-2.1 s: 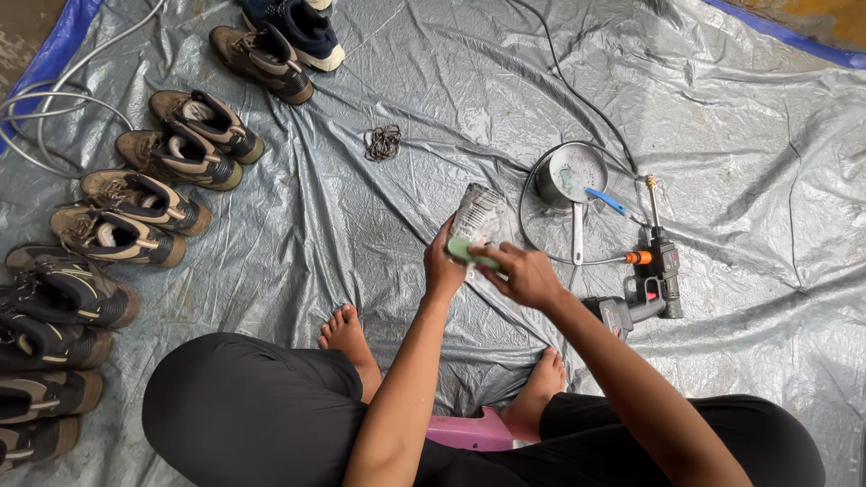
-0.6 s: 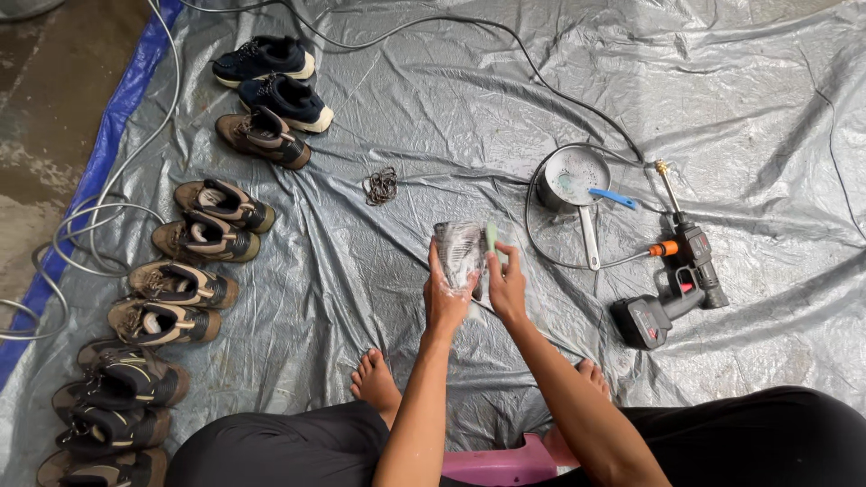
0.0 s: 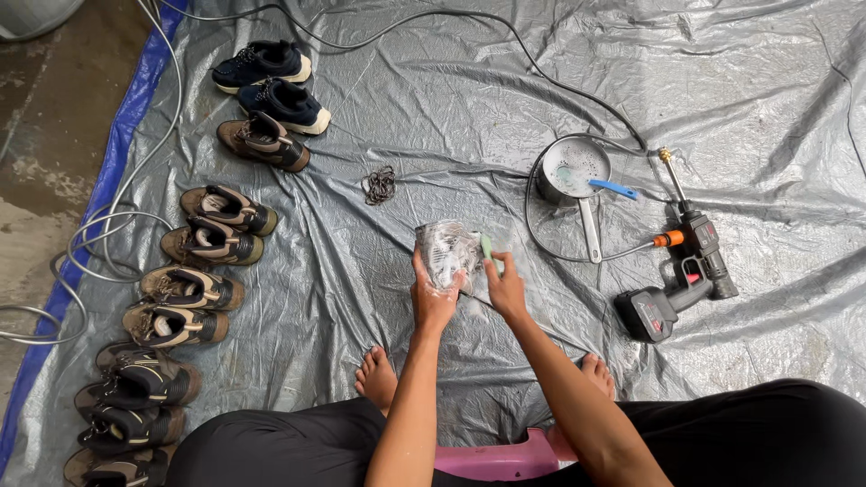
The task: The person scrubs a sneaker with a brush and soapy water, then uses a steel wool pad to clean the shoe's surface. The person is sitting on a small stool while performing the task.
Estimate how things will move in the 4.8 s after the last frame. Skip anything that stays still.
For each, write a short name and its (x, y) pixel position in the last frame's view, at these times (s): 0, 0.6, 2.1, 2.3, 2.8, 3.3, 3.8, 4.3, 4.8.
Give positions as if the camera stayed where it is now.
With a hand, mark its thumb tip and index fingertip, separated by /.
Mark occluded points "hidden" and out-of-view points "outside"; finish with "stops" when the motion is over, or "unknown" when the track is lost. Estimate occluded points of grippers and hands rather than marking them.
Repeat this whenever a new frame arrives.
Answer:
soapy sneaker: (448, 253) (444, 252) (450, 253) (451, 257) (442, 255) (449, 255) (454, 248) (463, 257) (461, 269)
green scrub brush: (487, 250) (463, 241) (483, 231) (491, 251) (472, 233) (572, 178) (551, 181) (475, 252) (480, 263)
left hand: (460, 275)/(418, 243) (464, 268)/(428, 240) (466, 261)/(430, 229) (463, 265)/(427, 233) (457, 260)/(421, 229) (455, 278)/(452, 228) (477, 261)/(463, 231) (498, 274)/(479, 234) (494, 282)/(469, 243)
right hand: (484, 262)/(488, 256) (460, 257)/(464, 244) (488, 243)/(490, 238) (494, 259)/(496, 258) (476, 246)/(480, 241) (562, 187)/(573, 181) (554, 189)/(557, 185) (481, 250)/(490, 245) (487, 252)/(502, 264)

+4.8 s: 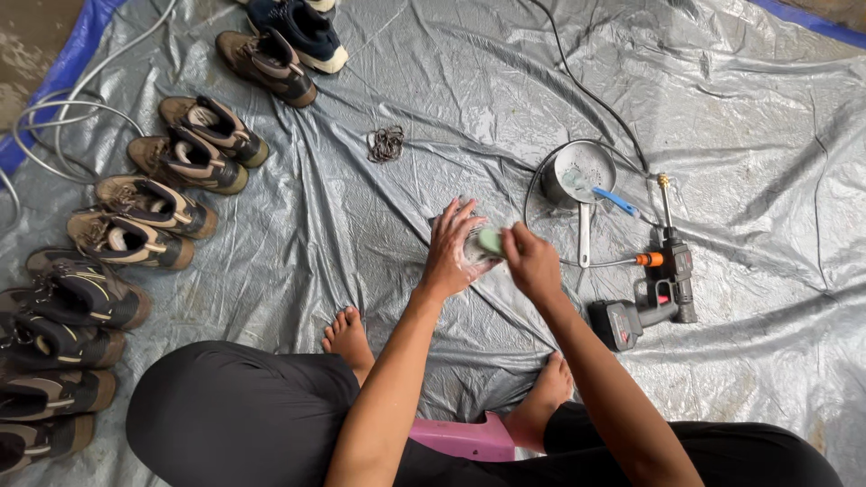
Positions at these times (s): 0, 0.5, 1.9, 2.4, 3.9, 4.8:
green scrub brush: (491, 242) (492, 236) (477, 251) (463, 251) (464, 243) (504, 218)
left hand: (502, 263)/(487, 220) (493, 261)/(484, 218) (475, 279)/(454, 217) (491, 281)/(446, 218) (483, 273)/(459, 216) (505, 290)/(480, 224)
right hand: (501, 233)/(512, 247) (506, 228)/(510, 245) (490, 247)/(488, 263) (475, 240)/(480, 252) (481, 234)/(486, 247) (514, 215)/(520, 231)

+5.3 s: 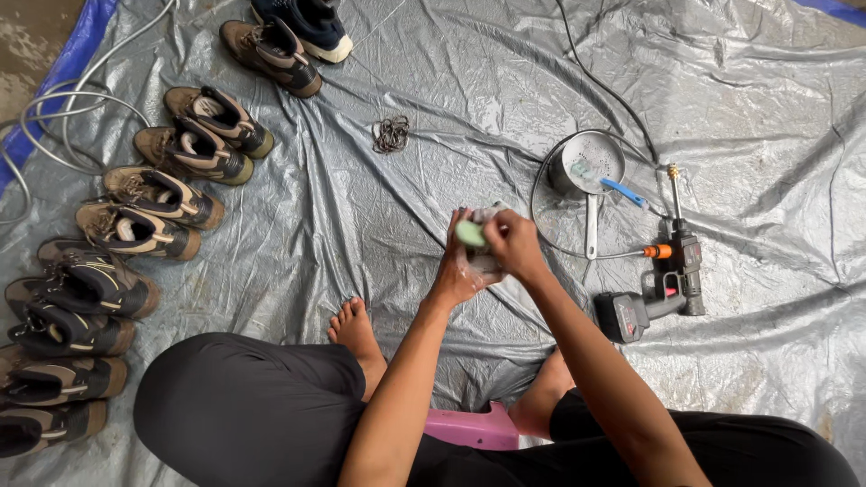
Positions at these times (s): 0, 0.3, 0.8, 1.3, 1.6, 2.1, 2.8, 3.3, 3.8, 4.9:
soapy sneaker: (480, 248) (474, 244) (447, 225) (429, 244) (448, 247) (466, 231) (476, 233) stops
green scrub brush: (472, 234) (483, 216) (465, 228) (602, 177) (582, 184) (583, 182) stops
small dark scrubber: hidden hidden hidden hidden hidden hidden (518, 196) (498, 242) (485, 235) (473, 260)
left hand: (502, 272)/(473, 219) (500, 275)/(455, 215) (471, 245)/(427, 210) (385, 222)/(373, 221) (365, 306)/(352, 299) (434, 228)/(426, 222) (476, 264)/(443, 242) (486, 281)/(463, 238) (482, 282)/(462, 233) (477, 280)/(459, 240)
right hand: (483, 224)/(486, 232) (489, 211)/(487, 224) (482, 222)/(482, 241) (592, 193)/(605, 182) (593, 166)/(594, 175) (589, 180)/(593, 172) (519, 199)/(520, 193) (504, 253)/(507, 234) (486, 246)/(492, 232) (471, 271)/(470, 257)

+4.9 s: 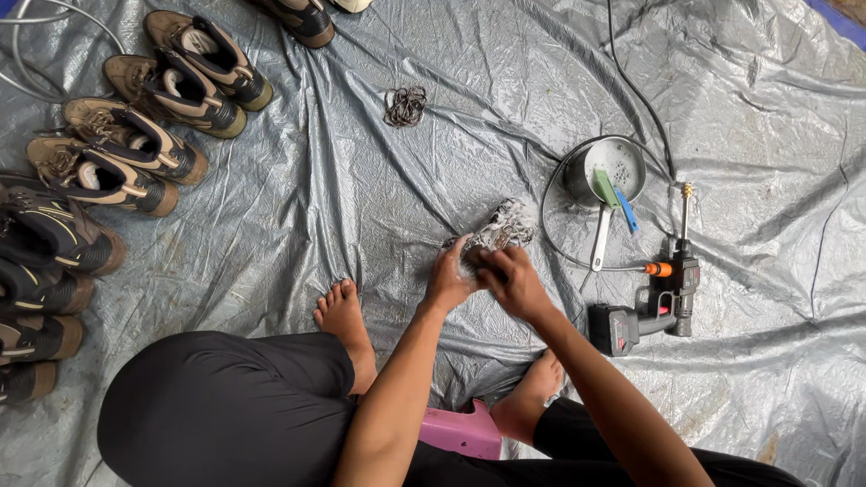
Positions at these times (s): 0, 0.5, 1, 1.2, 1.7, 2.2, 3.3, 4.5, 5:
soapy sneaker: (495, 237) (482, 248) (486, 240) (474, 235) (474, 236) (468, 239) (478, 235) (493, 235) (492, 246)
small dark scrubber: (484, 261) (504, 237) (508, 245) (485, 241) (490, 243) (486, 229) (482, 235) (475, 246) (501, 242)
left hand: (485, 282)/(470, 237) (505, 275)/(466, 229) (500, 277)/(478, 221) (491, 271)/(473, 217) (485, 275)/(468, 221) (485, 271)/(467, 224) (494, 265)/(474, 228) (484, 269)/(465, 237) (495, 282)/(473, 239)
right hand: (480, 273)/(481, 258) (502, 239)/(507, 229) (501, 241)/(509, 239) (480, 247)/(490, 242) (484, 249)/(494, 244) (473, 227)/(482, 220) (476, 240)/(486, 232) (465, 251)/(477, 245) (492, 245)/(504, 238)

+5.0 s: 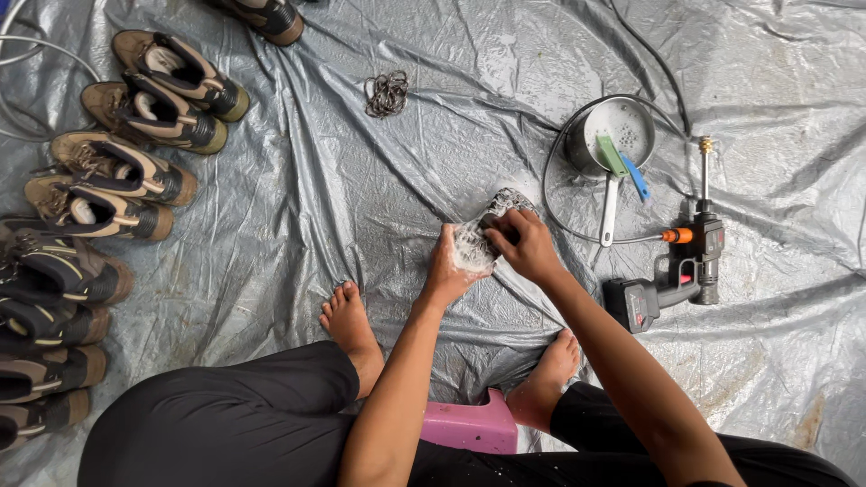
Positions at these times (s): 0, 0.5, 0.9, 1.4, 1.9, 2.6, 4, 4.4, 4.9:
small dark scrubber: (497, 229) (487, 224) (480, 223) (485, 247) (500, 228) (486, 230) (491, 248) (494, 237) (501, 239)
right hand: (487, 233)/(500, 224) (478, 228)/(489, 220) (469, 228)/(481, 218) (476, 257)/(488, 246) (492, 226)/(505, 217) (478, 236)/(485, 224) (483, 261)/(489, 249) (487, 247)/(494, 235) (492, 248)/(503, 235)

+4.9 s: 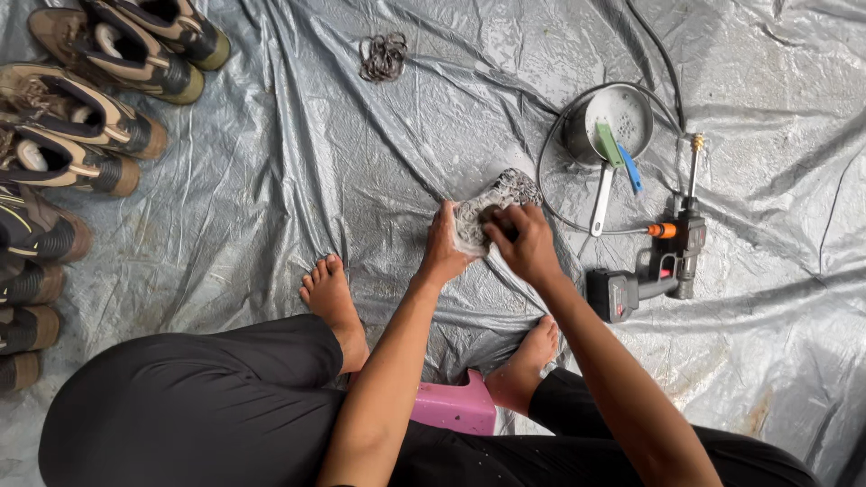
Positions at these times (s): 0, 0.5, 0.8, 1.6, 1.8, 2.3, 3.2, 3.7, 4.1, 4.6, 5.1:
soapy sneaker: (491, 210) (494, 207) (498, 207) (495, 215) (496, 214) (467, 208) (474, 204) (475, 199) (474, 192) (476, 200) (472, 190)
small dark scrubber: (498, 221) (483, 208) (481, 201) (499, 212) (492, 216) (501, 223) (505, 216) (481, 230) (478, 223) (489, 230) (475, 233)
right hand: (488, 229)/(500, 217) (472, 214)/(483, 202) (469, 206)/(482, 194) (494, 215)/(502, 207) (483, 221)/(488, 209) (506, 213)/(507, 212) (486, 221)/(499, 209) (463, 234)/(473, 219) (454, 230)/(465, 212) (473, 238)/(484, 220) (452, 246)/(465, 226)

